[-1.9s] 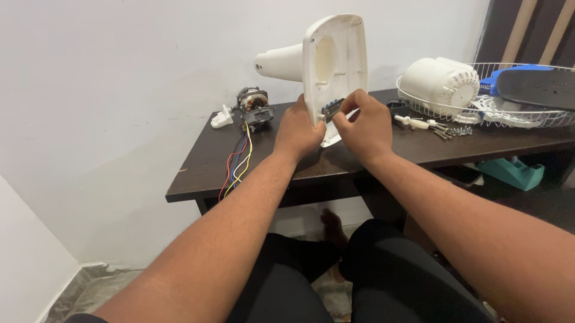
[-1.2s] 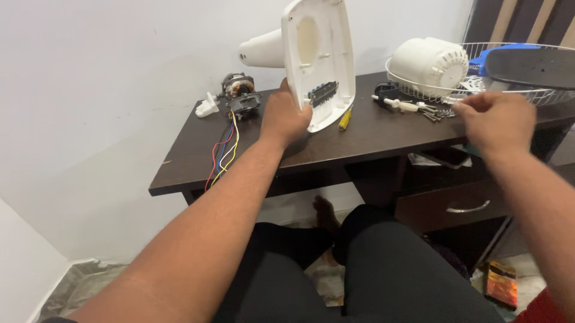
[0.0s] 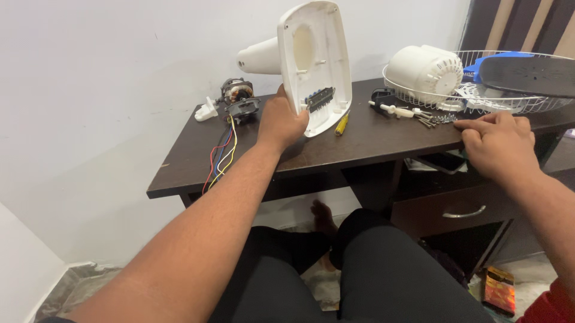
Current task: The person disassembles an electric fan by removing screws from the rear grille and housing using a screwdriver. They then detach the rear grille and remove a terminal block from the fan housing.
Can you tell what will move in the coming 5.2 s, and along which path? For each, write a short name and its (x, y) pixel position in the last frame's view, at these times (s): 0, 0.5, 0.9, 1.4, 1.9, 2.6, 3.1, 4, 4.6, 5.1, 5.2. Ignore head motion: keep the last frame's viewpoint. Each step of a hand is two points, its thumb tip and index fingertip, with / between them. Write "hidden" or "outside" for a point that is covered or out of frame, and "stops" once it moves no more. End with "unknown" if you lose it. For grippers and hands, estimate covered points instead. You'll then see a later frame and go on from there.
white plastic fan base housing: (314, 67) (314, 69) (307, 70) (301, 74) (302, 75) (302, 74) (299, 69) stops
black switch block with blue buttons: (319, 99) (319, 99) (319, 99) (313, 106) (332, 84) (350, 88) (329, 95) stops
left hand: (304, 110)/(290, 91) (300, 111)/(280, 82) (298, 108)/(279, 82) (292, 106)/(278, 87) (289, 108)/(260, 72) (283, 89)/(245, 68) (323, 98)/(315, 73) (311, 100)/(307, 82) (321, 108)/(314, 88) (322, 109)/(314, 94) (322, 109)/(314, 93)
right hand: (472, 133)/(460, 126) (454, 128)/(457, 126) (353, 100)/(352, 89) (315, 118)/(309, 99) (337, 80)/(341, 71) (356, 73)/(363, 79) (337, 93)/(329, 91) (336, 98)/(329, 94) (332, 106)/(335, 92) (334, 109)/(334, 90) (337, 110)/(335, 90)

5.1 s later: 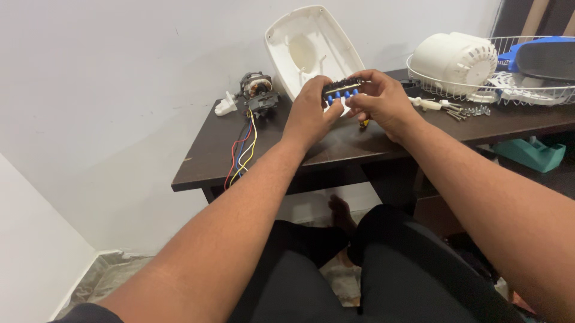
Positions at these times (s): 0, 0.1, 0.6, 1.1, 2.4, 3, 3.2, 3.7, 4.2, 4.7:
right hand: (350, 102)/(350, 82) (354, 102)/(351, 82) (355, 99)/(352, 81) (357, 103)/(357, 79) (345, 111)/(347, 79) (342, 108)/(347, 87) (339, 107)/(346, 84) (349, 110)/(343, 82) stops

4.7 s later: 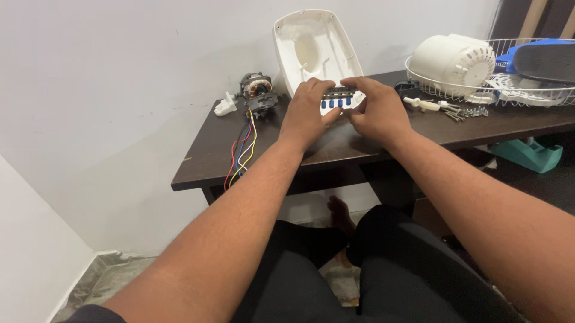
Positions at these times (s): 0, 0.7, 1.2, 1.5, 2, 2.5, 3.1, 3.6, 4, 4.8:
left hand: (338, 111)/(332, 85) (336, 108)/(331, 84) (338, 112)/(332, 82) (338, 110)/(332, 85) (336, 107)/(331, 84) (333, 109)/(331, 79) (330, 110)/(330, 80) (328, 108)/(332, 88) (331, 113)/(334, 82) (324, 112)/(336, 76)
right hand: (347, 112)/(343, 81) (342, 112)/(341, 82) (346, 109)/(345, 84) (347, 111)/(344, 85) (342, 115)/(341, 79) (339, 111)/(340, 84) (339, 109)/(342, 86) (336, 117)/(340, 88) (329, 115)/(343, 93) (334, 110)/(344, 87)

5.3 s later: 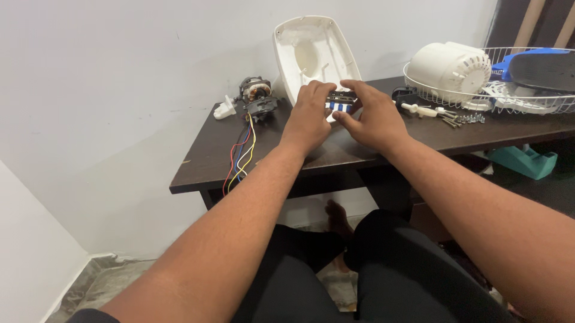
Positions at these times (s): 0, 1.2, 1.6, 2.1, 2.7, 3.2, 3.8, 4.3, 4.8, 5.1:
right hand: (335, 115)/(344, 83) (334, 120)/(346, 99) (335, 118)/(342, 91) (335, 116)/(340, 93) (341, 115)/(343, 88) (344, 115)/(341, 88) (343, 114)/(346, 84) (341, 111)/(346, 88) stops

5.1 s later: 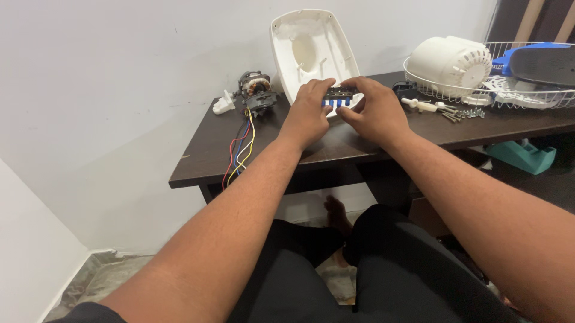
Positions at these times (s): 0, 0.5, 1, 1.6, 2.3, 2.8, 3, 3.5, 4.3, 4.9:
black switch block with blue buttons: (338, 96) (340, 95) (341, 96) (338, 95) (339, 96) (369, 72) (371, 74) (355, 81) (339, 97) (338, 101)
left hand: (329, 110)/(334, 81) (334, 109)/(334, 81) (336, 109)/(336, 85) (325, 108)/(329, 87) (333, 110)/(331, 86) (316, 89)/(304, 64) (310, 88)/(297, 65) (331, 102)/(319, 70) (338, 109)/(333, 92) (329, 100)/(330, 97)
right hand: (341, 111)/(345, 85) (342, 108)/(350, 87) (344, 110)/(348, 84) (340, 108)/(348, 82) (342, 108)/(352, 86) (362, 79)/(378, 81) (365, 82)/(382, 79) (361, 83)/(362, 84) (347, 96)/(348, 90) (348, 96)/(347, 101)

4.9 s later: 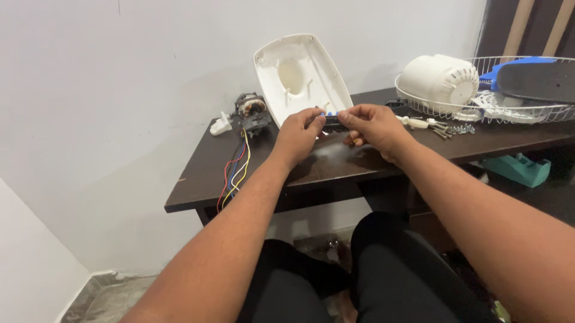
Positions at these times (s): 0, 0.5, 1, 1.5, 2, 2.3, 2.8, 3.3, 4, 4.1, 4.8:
left hand: (324, 120)/(325, 116) (323, 117)/(328, 120) (316, 116)/(325, 114) (316, 118)/(322, 114) (315, 115)/(320, 113) (315, 116)/(321, 115) (310, 113)/(319, 114) (310, 113)/(319, 116) (315, 118)/(323, 114) stops
right hand: (341, 115)/(341, 119) (347, 110)/(344, 118) (354, 106)/(348, 113) (354, 107)/(345, 109) (354, 108)/(346, 112) (352, 110)/(345, 113) (354, 115)/(347, 114) (354, 112)/(347, 110) (357, 106)/(343, 106) (357, 107)/(344, 106) (355, 109)/(343, 113)

